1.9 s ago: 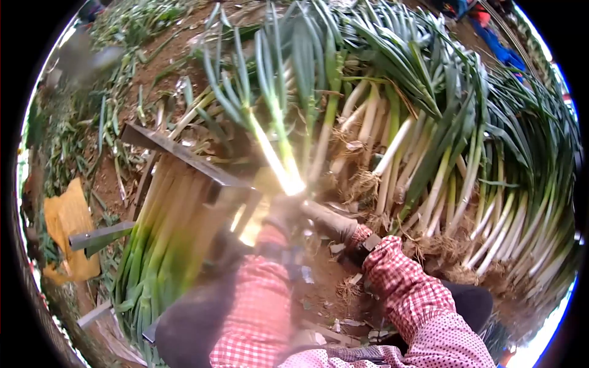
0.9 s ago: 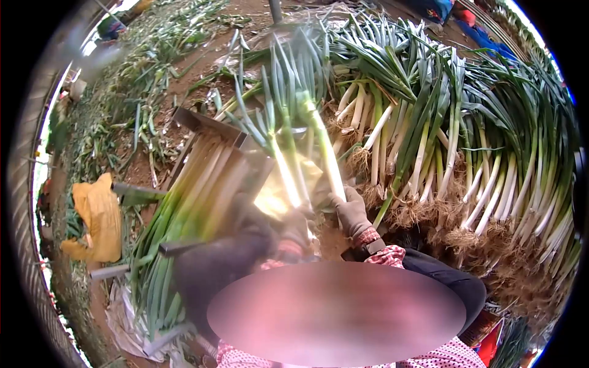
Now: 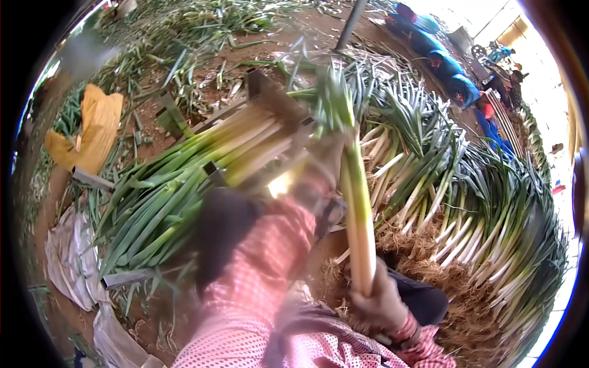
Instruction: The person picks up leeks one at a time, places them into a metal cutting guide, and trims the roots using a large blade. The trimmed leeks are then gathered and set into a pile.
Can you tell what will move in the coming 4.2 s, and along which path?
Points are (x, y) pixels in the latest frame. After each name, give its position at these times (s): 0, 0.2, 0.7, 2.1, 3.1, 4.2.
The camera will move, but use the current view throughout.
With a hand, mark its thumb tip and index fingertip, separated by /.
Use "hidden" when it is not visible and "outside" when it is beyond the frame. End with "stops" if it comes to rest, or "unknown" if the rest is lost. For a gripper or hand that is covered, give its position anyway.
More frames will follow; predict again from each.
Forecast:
bunch of leeks: (353, 170) (236, 71) (201, 160) (214, 158) stops
left hand: (357, 133)/(351, 132) (180, 31)/(194, 25) (185, 157)/(184, 153) (197, 160)/(190, 154) (198, 170)/(197, 169) (387, 170)/(387, 175)
right hand: (351, 291)/(367, 257) (329, 182)/(332, 141) (265, 126)/(261, 126) (261, 151)/(271, 128) (301, 216)/(303, 209) (426, 203)/(427, 206)

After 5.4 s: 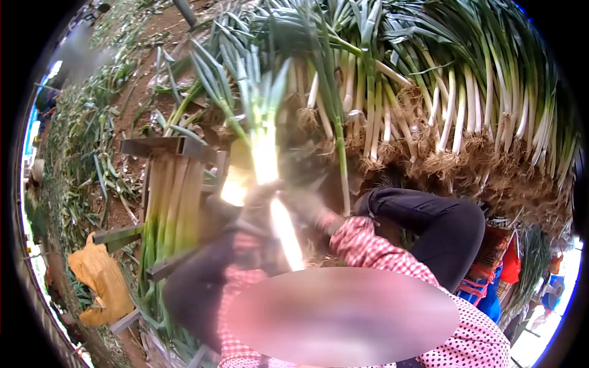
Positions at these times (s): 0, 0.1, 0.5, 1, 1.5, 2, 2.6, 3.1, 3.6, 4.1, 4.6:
bunch of leeks: (265, 156) (257, 154) (276, 167) (297, 168) (158, 182) (146, 242) (153, 230) (161, 231) stops
thin single leek: (341, 143) (341, 143) (323, 132) hidden hidden hidden hidden hidden hidden hidden hidden
left hand: (278, 187)/(283, 179) (273, 177)/(277, 173) (294, 184)/(295, 180) (310, 176)/(315, 192) (132, 174)/(154, 157) (135, 267)/(136, 261) (158, 242)/(141, 241) (159, 243)/(140, 236) (158, 243)/(139, 240) (162, 248)/(141, 239) (270, 165)/(267, 159)
right hand: (291, 195)/(286, 187) (301, 216)/(299, 207) (318, 174)/(325, 171) (310, 259)/(307, 241) (267, 322)/(246, 282) (146, 210)/(149, 211) (147, 156)/(149, 154) (197, 187)/(200, 169) (151, 153)/(151, 157) (308, 218)/(304, 204) (344, 103)/(355, 105)

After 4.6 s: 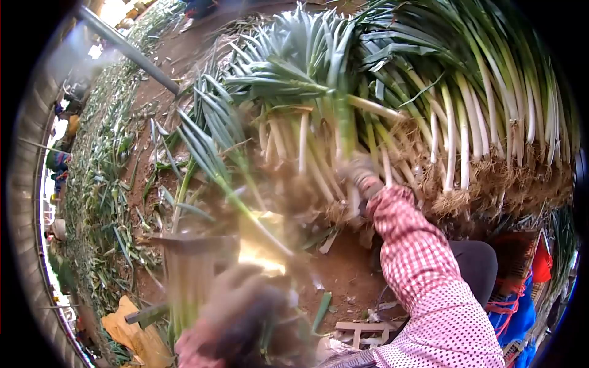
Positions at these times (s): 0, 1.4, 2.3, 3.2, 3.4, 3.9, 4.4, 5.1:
pair of leeks: hidden hidden (261, 213) (332, 305) (333, 298) outside (148, 333) (171, 302)
left hand: (258, 275)/(257, 264) (308, 206)/(309, 201) (285, 279)/(297, 273) (327, 286)/(326, 278) (335, 280)/(335, 265) (173, 354)/(173, 357) (146, 351)/(145, 350) (169, 317)/(169, 317)
right hand: (334, 164)/(348, 161) (305, 182)/(317, 172) (286, 259)/(287, 259) outside/(374, 355) outside/(363, 348) outside (143, 283)/(142, 283) (159, 264)/(157, 261)

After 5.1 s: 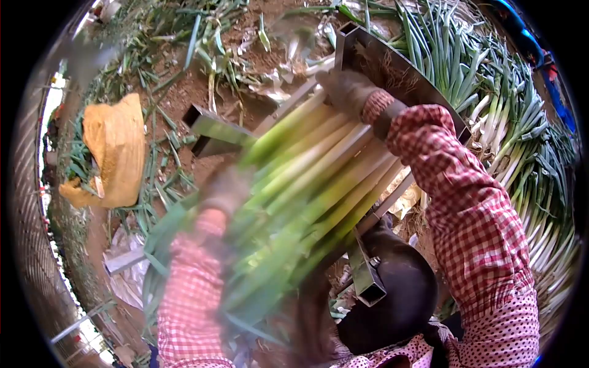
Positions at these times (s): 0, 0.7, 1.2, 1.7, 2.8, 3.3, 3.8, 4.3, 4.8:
pair of leeks: (267, 145) (251, 156) (268, 142) (280, 138) (276, 155) (276, 155) hidden hidden hidden
pair of leeks: hidden hidden hidden (469, 129) (479, 182) (494, 276) (269, 332) (281, 148) (281, 153)
left hand: (254, 167)/(241, 162) (178, 226)/(172, 227) (172, 259)/(149, 241) (290, 203)/(257, 163) (392, 191)/(367, 185) (516, 236)/(505, 231) outside (280, 191)/(254, 171) (269, 180)/(255, 160)
right hand: (325, 89)/(324, 83) (323, 92)/(323, 83) (328, 88)/(325, 83) (367, 118)/(375, 108) (469, 225)/(460, 215) (470, 349)/(488, 317) (444, 226)/(436, 213) (351, 111)/(346, 106) (458, 172)/(457, 170)

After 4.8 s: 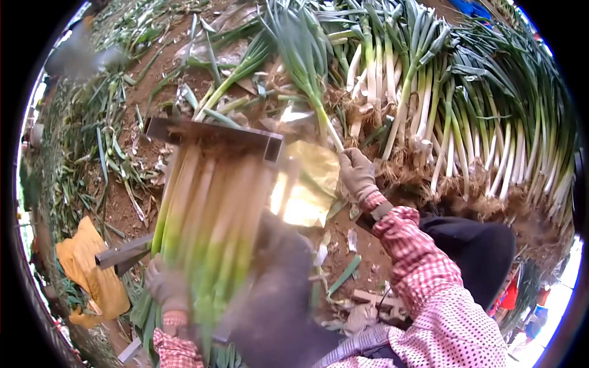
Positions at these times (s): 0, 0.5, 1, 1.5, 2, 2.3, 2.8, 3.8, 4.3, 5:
pair of leeks: (319, 109) (309, 99) (353, 148) (382, 191) (411, 209) (476, 282) (482, 246) (207, 278) (211, 256) (206, 271)
left hand: (174, 265)/(157, 256) (173, 263)/(159, 256) (176, 264)/(159, 257) (419, 215)/(404, 211) (388, 205)/(375, 187) (399, 196)/(386, 184) (494, 222)/(491, 211) (148, 354)/(151, 356) outside (168, 333)/(168, 335)
right hand: (344, 156)/(344, 153) (312, 127)/(321, 126) (381, 206)/(363, 201) (432, 263)/(416, 272) (469, 323)/(461, 309) (493, 355)/(486, 345) (477, 363)/(483, 333) (233, 184)/(215, 187) stops

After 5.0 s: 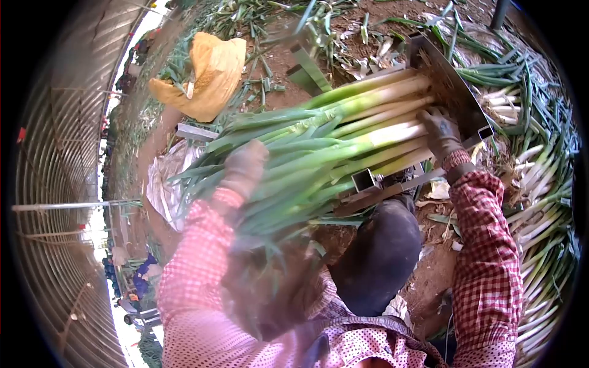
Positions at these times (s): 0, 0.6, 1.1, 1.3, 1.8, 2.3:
pair of leeks: (350, 149) (368, 135) (380, 148) stops
pair of leeks: hidden hidden (560, 180) (556, 176) (562, 202) (552, 205)
left hand: (264, 150)/(259, 152) (350, 139)/(338, 124) (341, 132)/(337, 123) (340, 131)/(334, 121) (336, 130)/(329, 123) (504, 220)/(494, 225)
right hand: (432, 127)/(421, 116) (427, 109)/(424, 104) (511, 197)/(513, 192) (531, 191)/(542, 194) (525, 215)/(519, 207) (491, 235)/(495, 219)

